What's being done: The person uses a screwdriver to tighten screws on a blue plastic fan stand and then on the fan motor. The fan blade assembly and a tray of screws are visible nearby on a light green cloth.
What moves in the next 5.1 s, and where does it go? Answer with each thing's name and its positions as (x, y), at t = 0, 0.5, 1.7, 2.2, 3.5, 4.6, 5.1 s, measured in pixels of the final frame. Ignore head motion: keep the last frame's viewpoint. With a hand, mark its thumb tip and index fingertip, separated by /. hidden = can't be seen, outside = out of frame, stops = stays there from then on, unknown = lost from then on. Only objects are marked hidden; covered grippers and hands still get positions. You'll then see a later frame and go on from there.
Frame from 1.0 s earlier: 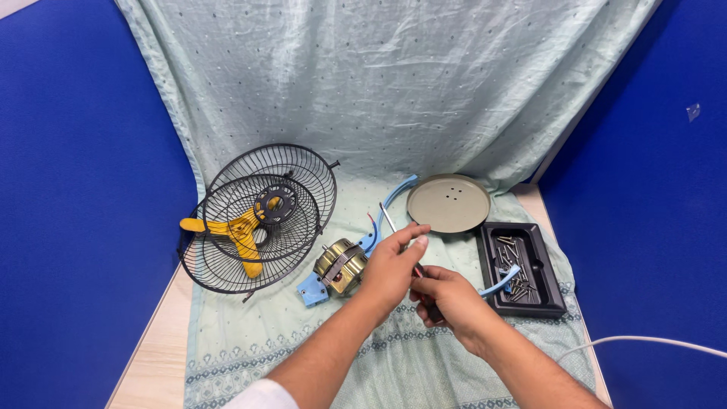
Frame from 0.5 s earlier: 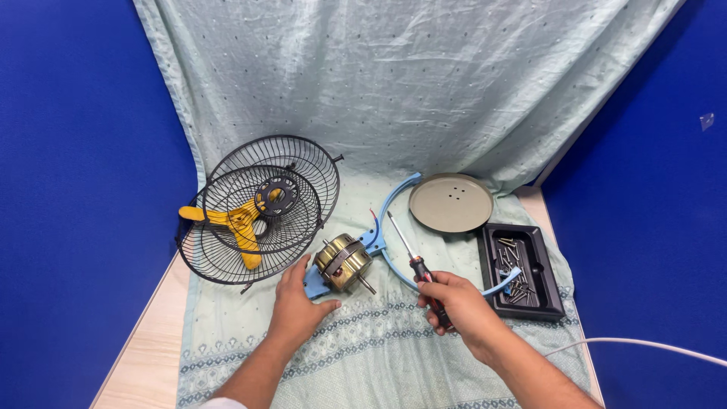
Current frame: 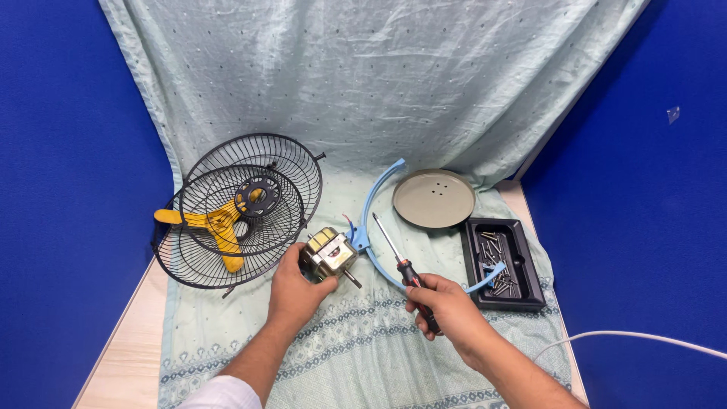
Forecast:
red and black handled screwdriver: (406, 270) (377, 293) (372, 275) (372, 278) stops
left hand: (334, 279)/(306, 247) (336, 264)/(314, 234) (336, 261)/(314, 233) (336, 263)/(315, 234) (336, 265)/(317, 234) (335, 266)/(313, 235) (334, 263)/(311, 228)
right hand: (409, 290)/(407, 295) (386, 310)/(384, 305) (384, 302)/(386, 276) (382, 306)/(386, 281) (392, 276)/(384, 299) (391, 291)/(389, 289) (397, 288)/(378, 302)

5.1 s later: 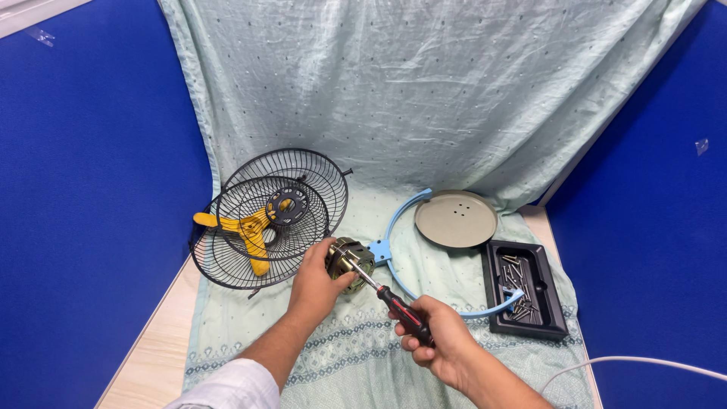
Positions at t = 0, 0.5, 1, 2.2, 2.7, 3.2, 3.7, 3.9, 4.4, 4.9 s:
red and black handled screwdriver: (386, 295) (391, 296) (388, 295) (382, 297) (380, 305) (375, 309) (369, 310) (365, 311) (371, 305) (373, 291)
right hand: (414, 304)/(394, 317) (417, 296)/(402, 316) (399, 308)/(400, 304) (389, 311)/(393, 310) (399, 315)/(386, 328) (406, 314)/(378, 337) (383, 314)/(379, 334) (386, 327)/(362, 336) (399, 311)/(385, 328) (384, 304)/(386, 301)

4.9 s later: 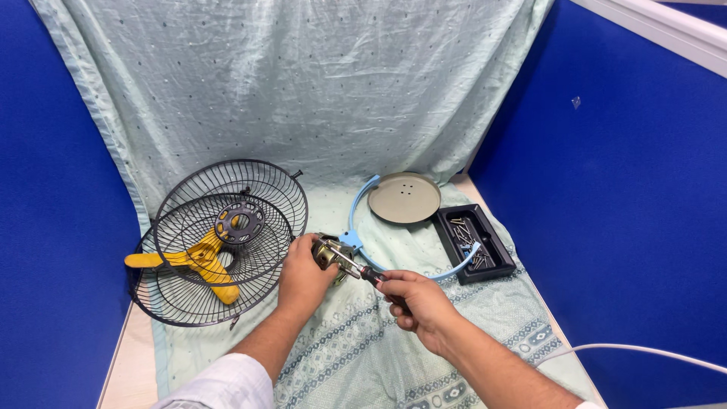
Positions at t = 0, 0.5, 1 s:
right hand: (384, 283)/(383, 281) (388, 295)/(385, 297) (395, 289)/(392, 299)

